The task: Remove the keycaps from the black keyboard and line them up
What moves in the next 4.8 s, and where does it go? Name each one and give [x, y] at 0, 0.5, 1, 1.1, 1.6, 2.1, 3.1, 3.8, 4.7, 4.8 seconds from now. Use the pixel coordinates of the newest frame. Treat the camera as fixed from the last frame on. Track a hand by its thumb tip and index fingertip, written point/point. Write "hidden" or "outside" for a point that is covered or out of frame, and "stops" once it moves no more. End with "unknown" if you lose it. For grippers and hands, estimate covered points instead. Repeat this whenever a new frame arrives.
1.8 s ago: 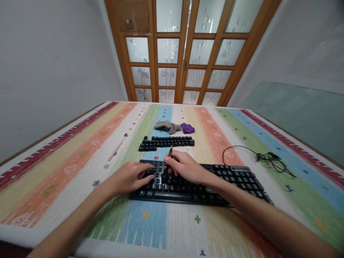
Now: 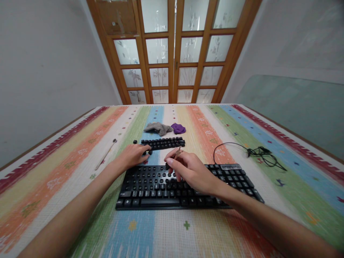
wire keycap puller: [176, 155] [175, 156] [173, 158] [173, 158] [171, 166] [172, 169] [167, 159] [173, 171] [179, 155] [180, 154]
black keycap: hidden hidden hidden hidden hidden [161, 182] [160, 183] hidden hidden [163, 172]
left hand: [147, 155]/[150, 151] [147, 154]/[149, 154] [148, 154]/[150, 153] [148, 154]/[150, 152] [148, 154]/[150, 153] [144, 156]/[148, 148] [153, 187]/[157, 182] [163, 195]/[157, 186] [162, 177]/[166, 174] [162, 176]/[165, 172]
right hand: [167, 159]/[167, 166] [166, 162]/[165, 167] [164, 165]/[164, 171] [164, 165]/[164, 171] [162, 174]/[164, 180] [162, 174]/[163, 180] [160, 164]/[161, 172] [168, 183]/[160, 187] [170, 160]/[169, 164] [172, 158]/[170, 161]

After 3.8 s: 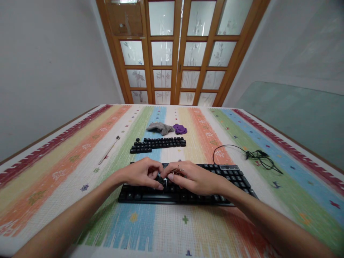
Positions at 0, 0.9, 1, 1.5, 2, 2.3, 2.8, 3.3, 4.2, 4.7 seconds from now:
wire keycap puller: [175, 167] [180, 153] [181, 153] [182, 153] [186, 152] [186, 153] [183, 158] [183, 158] [187, 171] [174, 174]
black keycap: hidden hidden [165, 169] [162, 157] [157, 155] [156, 155] [157, 153] [154, 149] stops
left hand: [164, 190]/[158, 182] [163, 174]/[167, 170] [163, 172]/[167, 169] [160, 161]/[163, 156] [156, 158]/[158, 159] [156, 157]/[158, 158] [155, 155]/[159, 153] [151, 151]/[157, 148] [149, 163]/[150, 162] [153, 178]/[155, 172]
right hand: [170, 178]/[162, 181] [172, 158]/[171, 161] [174, 156]/[172, 159] [174, 155]/[172, 158] [177, 155]/[175, 159] [176, 157]/[174, 161] [174, 164]/[172, 167] [174, 164]/[172, 168] [177, 177]/[172, 179] [165, 180]/[164, 181]

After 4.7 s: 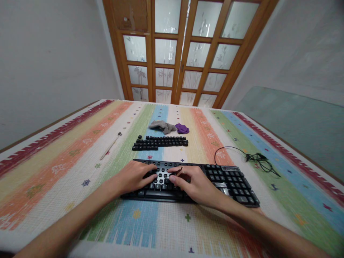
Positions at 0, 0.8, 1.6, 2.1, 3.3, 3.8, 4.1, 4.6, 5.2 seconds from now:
wire keycap puller: [178, 172] [174, 155] [184, 159] [184, 157] [186, 157] [186, 157] [186, 158] [190, 161] [196, 173]
black keycap: hidden [169, 177] [175, 173] [171, 169] [166, 151] [165, 149] [163, 149] [162, 147] [160, 147]
left hand: [156, 175]/[157, 170] [159, 178]/[161, 171] [171, 178]/[169, 171] [166, 173]/[165, 171] [161, 154]/[162, 148] [161, 152]/[164, 149] [161, 151]/[162, 149] [159, 150]/[160, 147] [159, 149]/[159, 146]
right hand: [169, 177]/[167, 179] [168, 160]/[168, 168] [179, 165]/[174, 169] [178, 162]/[179, 171] [179, 162]/[181, 171] [179, 161]/[181, 172] [179, 162]/[181, 173] [182, 164]/[181, 172] [187, 176]/[184, 180]

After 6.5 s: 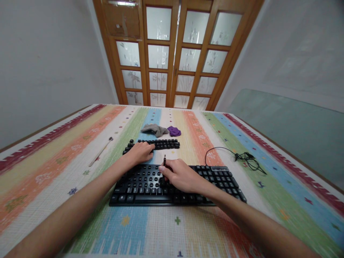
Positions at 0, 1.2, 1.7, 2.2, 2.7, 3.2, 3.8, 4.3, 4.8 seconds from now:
wire keycap puller: [164, 162] [164, 153] [165, 154] [166, 154] [167, 154] [173, 156] [177, 154] [177, 154] [180, 153]
black keycap: [162, 182] [154, 168] [155, 169] [155, 170] [152, 165] [155, 167] [155, 151] stops
left hand: [151, 152]/[152, 150] [126, 156]/[125, 145] [125, 154]/[125, 149] [123, 154]/[124, 148] [153, 171]/[155, 154] [154, 171]/[154, 168] [155, 153]/[155, 152] stops
right hand: [159, 168]/[164, 177] [159, 155]/[159, 163] [160, 157]/[160, 164] [160, 157]/[161, 165] [160, 157]/[157, 159] [165, 158]/[163, 165] [171, 156]/[173, 165] [171, 155]/[172, 165] [173, 155]/[177, 167]

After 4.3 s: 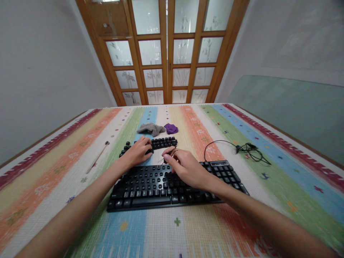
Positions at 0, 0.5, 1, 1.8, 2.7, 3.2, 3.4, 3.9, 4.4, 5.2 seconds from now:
wire keycap puller: [171, 153] [174, 153] [181, 172] [167, 156] [176, 162] [186, 165] [190, 170] [176, 178] [173, 157] [180, 155]
black keycap: hidden hidden hidden [163, 185] [162, 178] [156, 160] [155, 152] [155, 152] [155, 151] hidden
left hand: [151, 153]/[151, 153] [152, 152]/[153, 151] [150, 164]/[152, 162] [150, 183]/[153, 178] [165, 181]/[164, 175] [156, 162]/[156, 161] [155, 154]/[154, 154] [155, 153]/[155, 153] [155, 152]/[154, 153] [156, 151]/[157, 152]
right hand: [165, 156]/[167, 165] [166, 156]/[172, 168] [173, 178]/[171, 180] [162, 159]/[166, 169] [169, 167]/[170, 176] [178, 171]/[182, 180] [183, 175]/[183, 181] [171, 182]/[170, 185] [168, 162]/[171, 172] [173, 160]/[176, 169]

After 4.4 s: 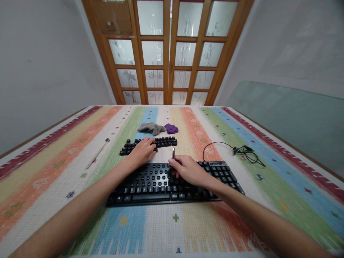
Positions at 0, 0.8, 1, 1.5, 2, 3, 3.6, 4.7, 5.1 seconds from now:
wire keycap puller: [174, 156] [181, 154] [182, 153] [186, 153] [189, 154] [194, 157] [197, 159] [198, 161] [198, 163]
black keycap: [172, 178] [172, 176] [171, 174] [172, 165] [166, 172] [167, 174] [162, 151] [159, 148] [159, 149]
left hand: [155, 151]/[154, 151] [156, 150]/[157, 150] [156, 149]/[157, 150] [168, 167]/[169, 151] [165, 177]/[168, 169] [169, 178]/[169, 177] [159, 154]/[162, 153] [158, 150]/[160, 149] [149, 152]/[150, 146]
right hand: [169, 161]/[171, 170] [174, 158]/[176, 167] [175, 158]/[176, 167] [178, 158]/[174, 163] [184, 158]/[182, 165] [188, 161]/[191, 172] [190, 162]/[186, 166] [191, 165]/[185, 166] [191, 168]/[187, 171]

